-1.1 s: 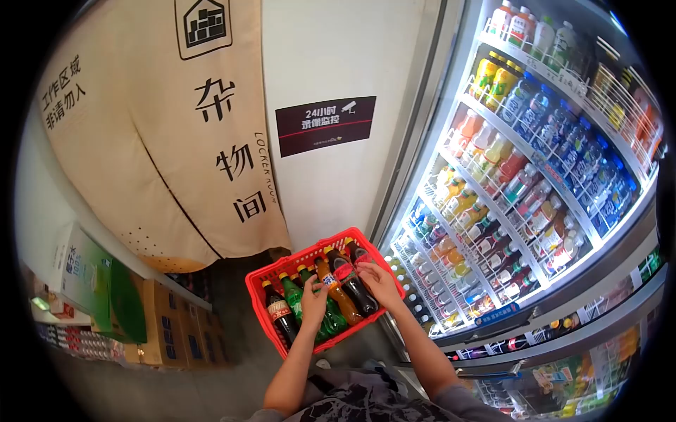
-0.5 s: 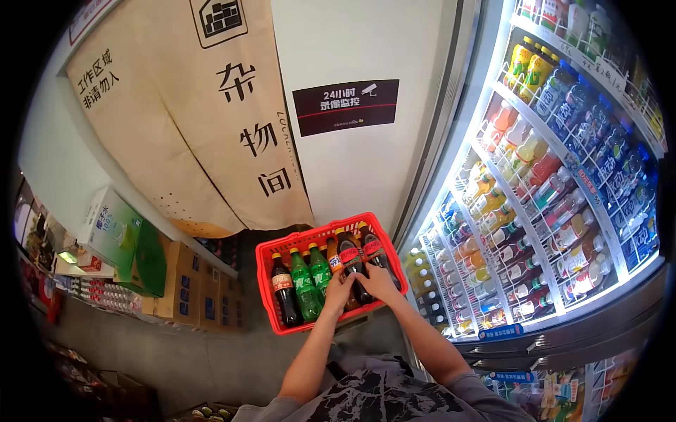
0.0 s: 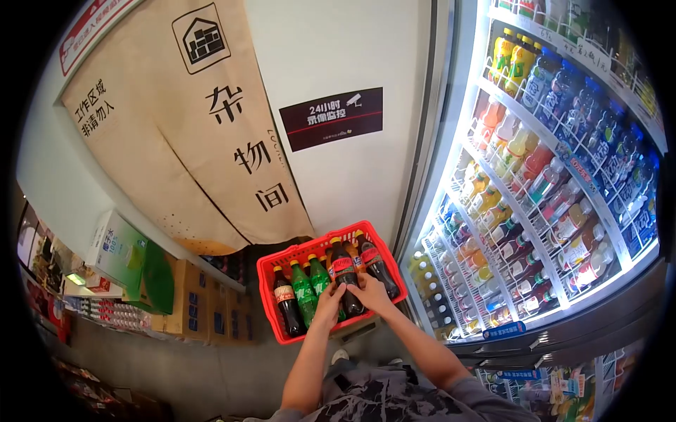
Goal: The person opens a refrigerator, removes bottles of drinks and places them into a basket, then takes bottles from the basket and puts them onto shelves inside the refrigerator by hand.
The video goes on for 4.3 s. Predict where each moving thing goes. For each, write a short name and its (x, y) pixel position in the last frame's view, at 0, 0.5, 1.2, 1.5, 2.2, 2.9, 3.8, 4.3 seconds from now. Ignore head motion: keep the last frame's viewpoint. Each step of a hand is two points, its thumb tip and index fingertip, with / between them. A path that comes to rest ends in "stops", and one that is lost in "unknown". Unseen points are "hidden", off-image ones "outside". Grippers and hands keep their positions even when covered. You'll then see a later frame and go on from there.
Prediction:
cola bottle with red label and yellow cap: (345, 276) (333, 265) (379, 272) (423, 303) (506, 384) (505, 372) (456, 351) (434, 388)
left hand: (343, 284)/(342, 281) (331, 277)/(326, 267) (369, 288)/(373, 269) (412, 318)/(417, 295) (491, 396)/(505, 375) (487, 384)/(502, 364) (438, 363)/(456, 342) (413, 393)/(438, 376)
right hand: (350, 287)/(358, 276) (339, 280)/(350, 264) (379, 289)/(392, 272) (417, 321)/(437, 304) (505, 400)/(518, 389) (522, 378)/(530, 373) (517, 363)/(506, 379) (486, 418)/(473, 412)

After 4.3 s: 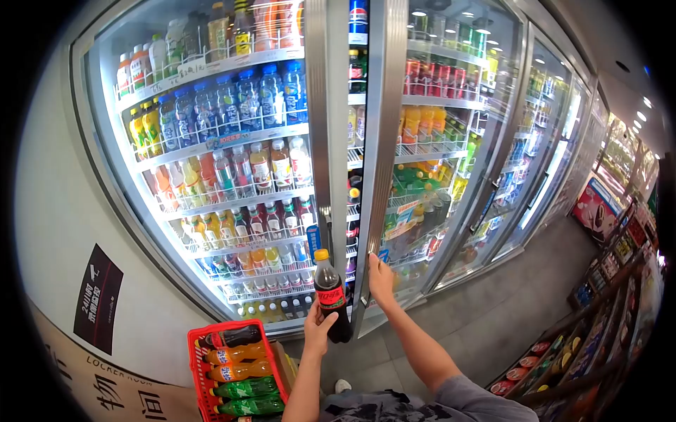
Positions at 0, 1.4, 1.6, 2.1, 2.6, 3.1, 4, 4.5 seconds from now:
cola bottle with red label and yellow cap: (332, 298) (484, 329) (486, 321) (450, 271) (409, 228) (405, 218) (431, 216) (433, 224)
glass refrigerator door with metal frame: (438, 164) (513, 226) (531, 228) (549, 216) stops
left hand: (336, 314)/(325, 295) (484, 348)/(474, 323) (487, 337)/(477, 313) (449, 284)/(440, 268) (409, 239)/(401, 227) (404, 228)/(400, 216) (430, 228)/(422, 217) (433, 237)/(426, 228)
right hand: (374, 255)/(370, 268) (541, 329)/(535, 327) (550, 336)/(557, 333) (457, 278)/(454, 267) (413, 232)/(412, 226) (408, 222)/(409, 218) (433, 221)/(436, 211) (438, 229)/(438, 216)

